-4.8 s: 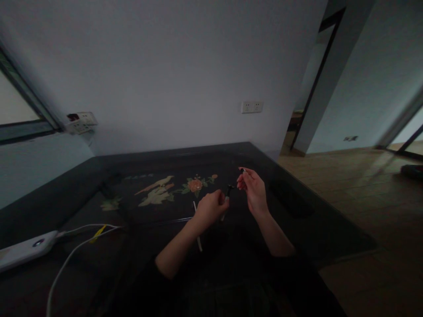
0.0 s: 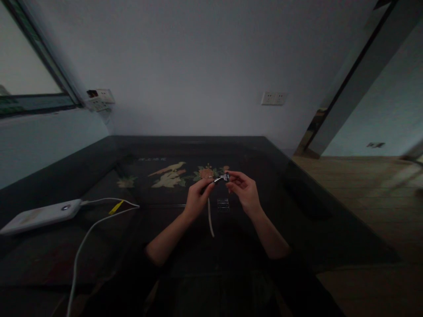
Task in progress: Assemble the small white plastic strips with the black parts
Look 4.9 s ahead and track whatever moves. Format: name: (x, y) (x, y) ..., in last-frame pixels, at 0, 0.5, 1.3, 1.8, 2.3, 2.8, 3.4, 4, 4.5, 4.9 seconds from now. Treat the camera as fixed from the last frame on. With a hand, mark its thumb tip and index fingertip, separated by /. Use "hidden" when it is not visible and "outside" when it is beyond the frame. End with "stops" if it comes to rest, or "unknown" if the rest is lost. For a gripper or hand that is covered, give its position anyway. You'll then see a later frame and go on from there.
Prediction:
black and silver razor handle: (216, 180) (216, 181) (214, 178) (219, 190) (219, 190) (220, 189) (220, 189) (203, 183) (212, 189) (217, 195)
small black razor head: (227, 177) (227, 177) (223, 173) (225, 176) (225, 176) (226, 174) (225, 174) (203, 165) (213, 171) (217, 176)
left hand: (214, 184)/(217, 183) (214, 184)/(217, 184) (214, 181)/(217, 184) (220, 185)/(225, 193) (221, 186)/(225, 193) (219, 185)/(224, 191) (220, 186)/(225, 192) (204, 175)/(210, 180) (215, 181)/(217, 187) (219, 186)/(220, 191)
right hand: (225, 184)/(226, 173) (225, 183)/(226, 174) (225, 182)/(225, 171) (228, 180)/(228, 177) (227, 180)/(228, 178) (230, 177)/(227, 174) (229, 178)/(228, 175) (224, 194)/(224, 190) (222, 213)/(217, 197) (222, 213)/(218, 201)

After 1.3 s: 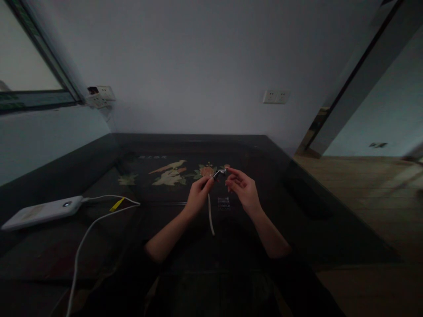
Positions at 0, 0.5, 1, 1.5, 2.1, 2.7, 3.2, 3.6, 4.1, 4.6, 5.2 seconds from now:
black and silver razor handle: (215, 176) (220, 188) (220, 189) (220, 187) (220, 188) (204, 181) (213, 188) (217, 194) (218, 196) (220, 198) (222, 201)
small black razor head: (224, 172) (226, 175) (226, 175) (226, 173) (226, 172) (204, 163) (213, 170) (217, 174) (218, 176) (221, 178) (223, 180)
clear plastic blade case: (223, 202) (223, 202) (223, 202) (223, 202) (223, 202) (223, 202) (224, 202) (226, 203) (226, 203) (247, 195) (266, 199)
left hand: (214, 179)/(217, 183) (221, 184)/(226, 191) (221, 184)/(226, 191) (220, 184)/(225, 190) (220, 184)/(225, 191) (205, 174)/(210, 178) (216, 180)/(217, 186) (219, 185)/(220, 189) (222, 187)/(220, 190) (224, 189)/(222, 191) (225, 192)/(223, 194)
right hand: (225, 181)/(226, 169) (228, 179)/(228, 175) (228, 179)/(229, 177) (231, 176)/(228, 173) (230, 177)/(229, 174) (224, 193)/(224, 189) (222, 211)/(217, 196) (222, 211)/(218, 199) (221, 211)/(219, 199) (243, 202)/(242, 190) (262, 205)/(261, 196)

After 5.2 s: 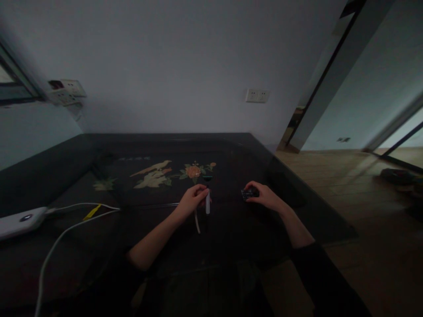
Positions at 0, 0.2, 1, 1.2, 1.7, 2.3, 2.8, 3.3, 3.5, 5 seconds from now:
black and silver razor handle: (208, 199) (210, 203) (237, 201) (238, 202) (238, 198) stops
small black razor head: (208, 178) (210, 181) (234, 186) stops
white plastic strip: (196, 212) (196, 212) (196, 212) (196, 212) (196, 212) (197, 209) (226, 200) stops
left hand: (210, 190)/(208, 192) (213, 194)/(210, 196) (237, 193)/(232, 196) (237, 192)/(231, 192) (231, 191)/(224, 194) (198, 205)/(193, 210) (226, 196)/(220, 195) stops

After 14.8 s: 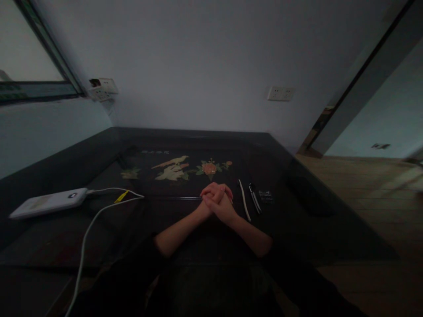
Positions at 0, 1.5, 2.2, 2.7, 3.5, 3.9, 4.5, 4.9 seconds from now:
left hand: (226, 189)/(229, 199) (226, 189)/(230, 199) (226, 189)/(233, 199) (226, 188)/(232, 199) (228, 188)/(230, 193) (227, 187)/(235, 188) (222, 181)/(225, 175) (214, 174)/(216, 173)
right hand: (204, 197)/(201, 196) (204, 198)/(201, 197) (205, 197)/(201, 196) (202, 197)/(201, 196) (202, 196)/(201, 194) (202, 198)/(199, 187) (205, 192)/(203, 178) (230, 175)/(222, 174)

